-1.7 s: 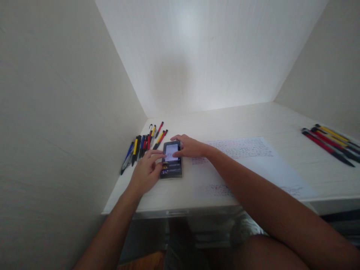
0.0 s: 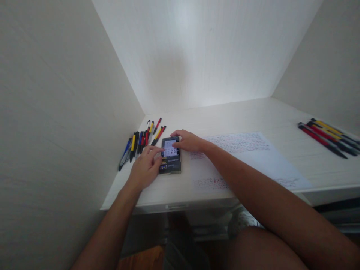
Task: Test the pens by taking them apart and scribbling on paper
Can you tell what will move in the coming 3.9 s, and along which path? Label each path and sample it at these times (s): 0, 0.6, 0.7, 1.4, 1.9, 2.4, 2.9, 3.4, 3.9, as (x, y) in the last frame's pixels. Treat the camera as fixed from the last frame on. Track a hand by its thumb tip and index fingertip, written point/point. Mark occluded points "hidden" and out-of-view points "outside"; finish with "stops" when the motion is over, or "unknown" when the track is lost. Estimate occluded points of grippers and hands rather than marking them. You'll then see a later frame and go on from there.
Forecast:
left hand: (160, 157)/(165, 151) (159, 156)/(162, 148) (159, 156)/(162, 148) (159, 156)/(162, 150) (158, 167)/(162, 156) (157, 179)/(162, 169) (167, 169)/(167, 158) (168, 174)/(167, 159) (167, 181)/(167, 163)
right hand: (174, 145)/(171, 140) (173, 139)/(173, 134) (173, 139)/(173, 135) (170, 143)/(171, 136) (172, 141)/(172, 134) (172, 145)/(170, 137) (172, 149)/(168, 137) (174, 153)/(165, 141) (174, 156)/(164, 142)

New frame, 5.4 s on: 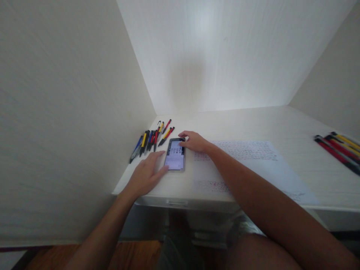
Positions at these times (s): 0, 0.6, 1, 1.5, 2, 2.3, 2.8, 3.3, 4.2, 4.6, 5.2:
left hand: (166, 166)/(164, 153) (171, 152)/(173, 144) (163, 162)/(170, 152) (159, 177)/(164, 167) (163, 170)/(168, 156) (164, 166)/(170, 155) (159, 173)/(168, 163) (159, 171)/(167, 161) (159, 167)/(166, 157) (162, 166)/(166, 154) (162, 166)/(167, 156)
right hand: (180, 144)/(177, 137) (180, 142)/(178, 134) (181, 143)/(178, 135) (178, 147)/(175, 137) (178, 148)/(175, 134) (179, 149)/(175, 135) (175, 156)/(174, 138) (174, 159)/(173, 139) (175, 149)/(177, 133) (176, 149)/(177, 134) (183, 156)/(174, 144)

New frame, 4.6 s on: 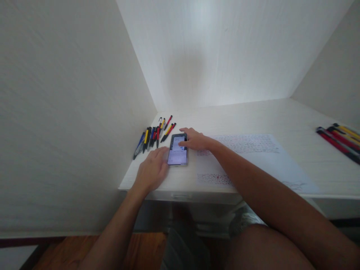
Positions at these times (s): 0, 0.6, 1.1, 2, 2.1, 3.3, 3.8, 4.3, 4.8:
left hand: (165, 161)/(169, 150) (166, 161)/(170, 151) (172, 165)/(176, 151) (174, 162)/(172, 152) (174, 162)/(172, 152) (166, 164)/(169, 161) (168, 161)/(173, 152) (167, 162)/(173, 154) (165, 160)/(170, 150)
right hand: (179, 144)/(179, 130) (186, 151)/(177, 139) (186, 153)/(176, 140) (183, 147)/(178, 137) (183, 147)/(178, 137) (182, 147)/(179, 133) (182, 149)/(176, 138) (181, 152)/(174, 138) (180, 157)/(174, 136)

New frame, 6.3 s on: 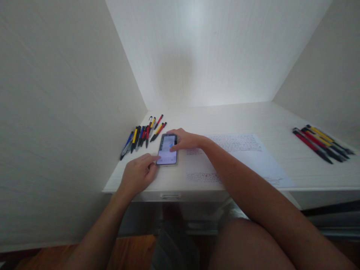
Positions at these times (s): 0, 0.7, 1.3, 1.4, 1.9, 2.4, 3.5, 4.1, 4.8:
left hand: (154, 164)/(160, 160) (156, 161)/(161, 155) (155, 159)/(159, 151) (156, 159)/(160, 151) (154, 161)/(159, 155) (154, 160)/(159, 152) (155, 159)/(159, 152) (154, 159)/(158, 148) (154, 159)/(158, 149)

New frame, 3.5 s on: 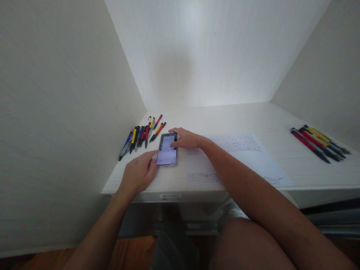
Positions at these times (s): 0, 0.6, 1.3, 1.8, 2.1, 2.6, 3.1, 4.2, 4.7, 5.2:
right hand: (172, 146)/(168, 132) (172, 146)/(167, 135) (172, 148)/(166, 135) (168, 152)/(165, 135) (168, 152)/(165, 134) (168, 152)/(165, 134) (175, 156)/(162, 140) (173, 152)/(163, 138) (171, 150)/(163, 137) (168, 153)/(165, 135)

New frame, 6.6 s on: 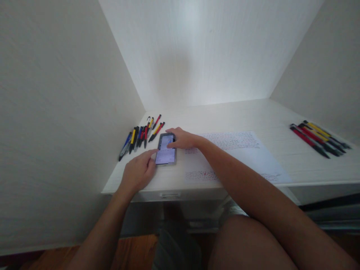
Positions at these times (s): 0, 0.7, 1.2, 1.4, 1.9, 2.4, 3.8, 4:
right hand: (168, 147)/(165, 132) (173, 153)/(162, 138) (174, 153)/(162, 138) (173, 153)/(162, 137) (173, 150)/(163, 138) (172, 151)/(162, 138) (166, 149)/(165, 130) (164, 149)/(165, 129)

